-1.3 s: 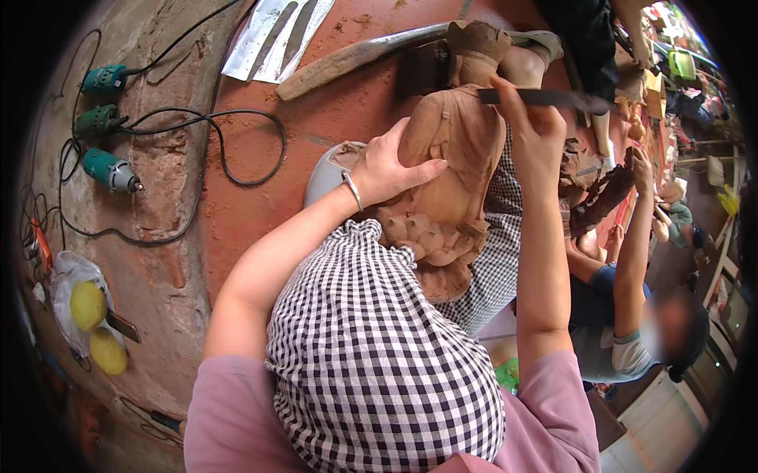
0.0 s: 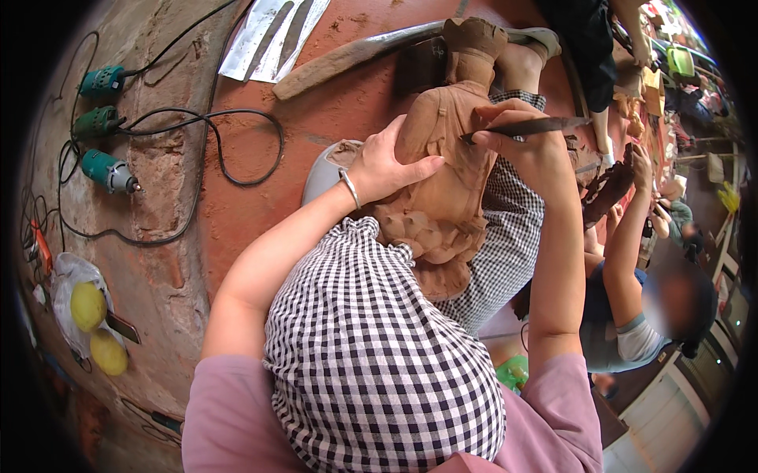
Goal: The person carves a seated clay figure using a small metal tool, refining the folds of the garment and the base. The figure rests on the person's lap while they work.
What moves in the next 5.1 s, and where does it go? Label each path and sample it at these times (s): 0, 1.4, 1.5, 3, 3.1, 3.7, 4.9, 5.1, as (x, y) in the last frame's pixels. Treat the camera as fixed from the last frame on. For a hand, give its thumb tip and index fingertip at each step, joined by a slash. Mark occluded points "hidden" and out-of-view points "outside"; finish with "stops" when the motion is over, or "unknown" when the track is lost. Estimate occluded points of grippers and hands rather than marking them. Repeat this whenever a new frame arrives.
flat metal carving blade: (526, 127) (513, 126) (508, 128) (516, 205) (522, 206) (527, 166) (527, 134) (533, 150)
left hand: (445, 164)/(425, 121) (443, 166)/(425, 123) (443, 166)/(425, 123) (459, 186)/(426, 119) (459, 186)/(426, 119) (456, 186)/(427, 123) stops
right hand: (476, 148)/(488, 135) (470, 154)/(481, 141) (469, 155)/(479, 142) (486, 167)/(493, 166) (487, 167)/(494, 167) (481, 169)/(493, 159) (482, 142)/(494, 134) (484, 147)/(495, 136)

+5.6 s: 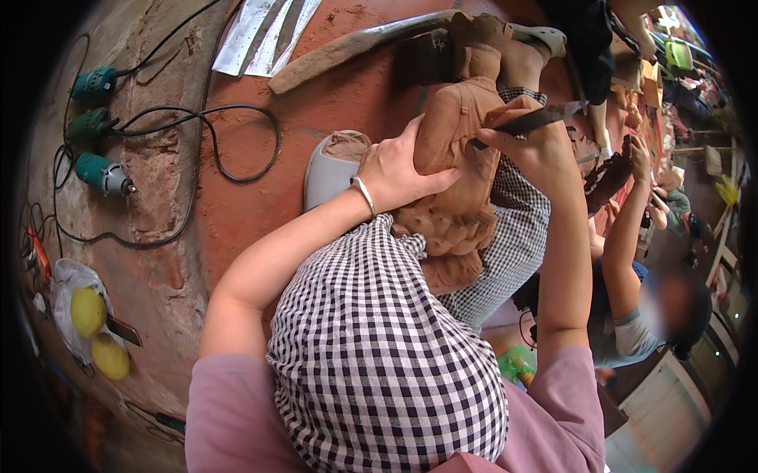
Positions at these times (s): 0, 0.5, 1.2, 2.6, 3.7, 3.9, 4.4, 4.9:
flat metal carving blade: (528, 122) (541, 132) (533, 163) (514, 123) (508, 204) (507, 199) (512, 202) (514, 203)
left hand: (457, 177)/(427, 117) (454, 177)/(427, 119) (457, 177)/(426, 117) (457, 176)/(426, 121) (448, 188)/(470, 162) stops
right hand: (483, 133)/(494, 122) (491, 138)/(497, 127) (499, 170)/(511, 158) (493, 143)/(487, 135) (482, 165)/(489, 158) (479, 163)/(487, 157) (481, 167)/(489, 158) (484, 170)/(491, 163)

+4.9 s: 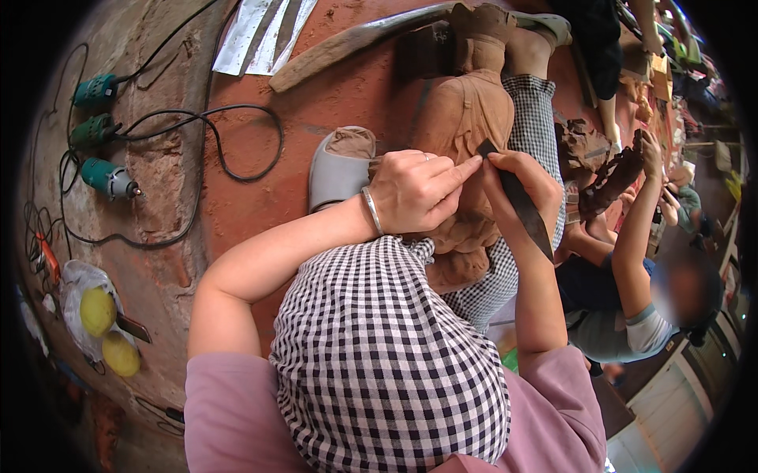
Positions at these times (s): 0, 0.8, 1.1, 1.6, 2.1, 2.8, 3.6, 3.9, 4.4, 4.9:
flat metal carving blade: (520, 200) (530, 194) (540, 167) (525, 130) (540, 121) (538, 131) (523, 122) (519, 132) (493, 101) (529, 132)
left hand: (450, 185)/(477, 156) (455, 187)/(483, 162) (451, 190)/(479, 170) (531, 242)/(573, 160) (558, 224)/(581, 128) (543, 224)/(583, 142) (535, 211)/(574, 122) (534, 208)/(574, 123) (549, 179)/(587, 90) (543, 213)/(587, 142)
right hand: (489, 166)/(496, 159) (493, 165)/(498, 160) (498, 157)/(496, 145) (501, 144)/(500, 116) (509, 123)/(503, 103) (509, 125)/(500, 100) (501, 121)/(499, 91) (502, 124)/(496, 95) (512, 108)/(512, 86) (511, 125)/(502, 90)

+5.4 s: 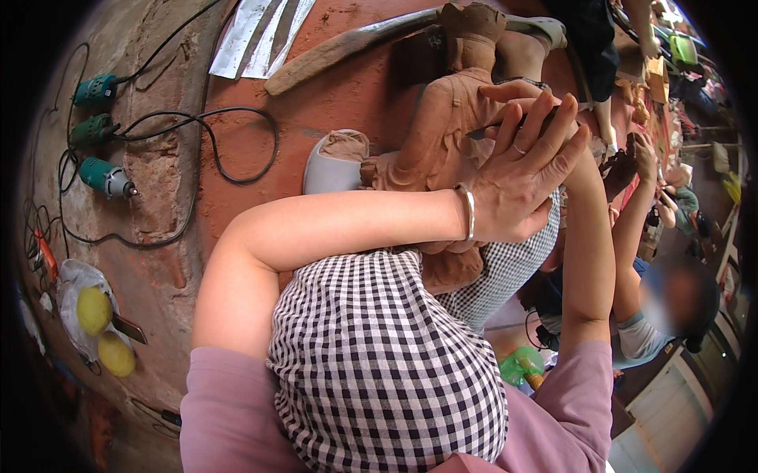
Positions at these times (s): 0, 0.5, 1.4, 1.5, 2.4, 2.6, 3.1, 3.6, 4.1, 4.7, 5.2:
flat metal carving blade: (523, 122) (512, 136) (522, 130) (513, 133) (522, 136) (525, 136) (523, 133) (518, 121) (510, 135) (552, 183) (531, 185)
left hand: (544, 201)/(588, 129) (536, 211)/(579, 140) (540, 210)/(589, 145) (538, 204)/(584, 139) (540, 210)/(591, 157) (540, 209)/(591, 161) (542, 201)/(595, 156) (543, 185)/(600, 146) (537, 202)/(592, 154) (451, 201)/(479, 165) (407, 159)/(447, 142)
right hand: (502, 123)/(493, 92) (500, 133)/(489, 101) (503, 125)/(488, 99) (505, 121)/(490, 98) (502, 114)/(485, 95) (504, 121)/(488, 100) (504, 111)/(491, 91) (503, 108)/(491, 87) (506, 107)/(496, 87) (543, 165)/(540, 166) (522, 164)/(517, 164)

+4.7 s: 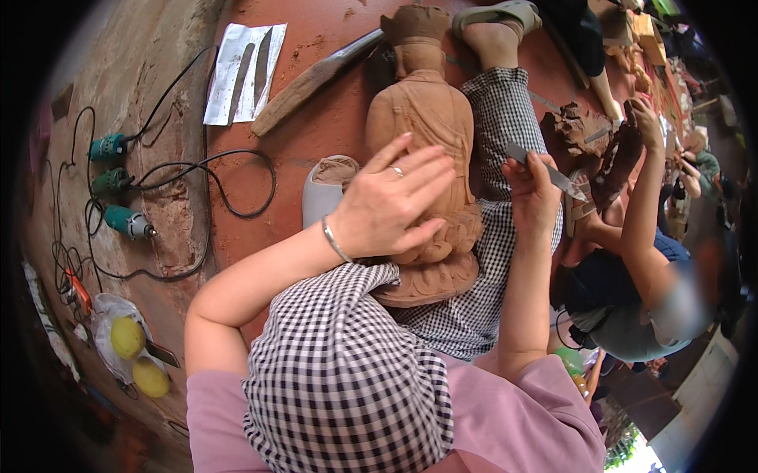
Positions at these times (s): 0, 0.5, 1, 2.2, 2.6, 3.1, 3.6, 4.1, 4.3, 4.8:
flat metal carving blade: (547, 173) (524, 179) (520, 174) (505, 149) (498, 132) (503, 146) (499, 138) (506, 154) (506, 143) (503, 148)
left hand: (431, 209)/(452, 168) (383, 174)/(416, 151) (386, 167)/(422, 162) (385, 163)/(411, 142) (384, 163)/(413, 142) unknown
right hand: (534, 156)/(532, 157) (510, 159)/(506, 160) (501, 155)/(497, 154) (457, 166)/(463, 150) (452, 163)/(459, 149) (455, 165)/(465, 155) (453, 163)/(458, 146) (460, 170)/(467, 160) stops

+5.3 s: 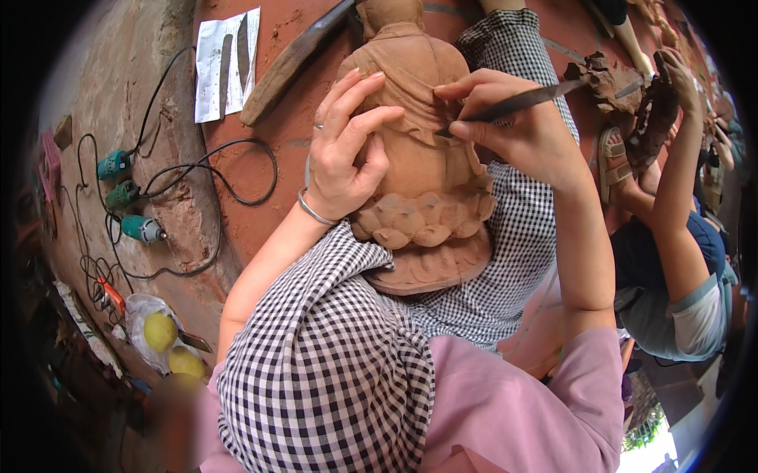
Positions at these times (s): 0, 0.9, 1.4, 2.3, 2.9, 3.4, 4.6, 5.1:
flat metal carving blade: (516, 104) (519, 120) (559, 179) (506, 192) (506, 195) (509, 192) (510, 187) (500, 192)
right hand: (451, 138)/(458, 115) (473, 140)/(474, 127) (506, 157)/(515, 146) (470, 166)/(466, 148) (467, 163)/(464, 151) (473, 173)/(467, 148) (468, 156)/(481, 165) (467, 149)/(478, 159)

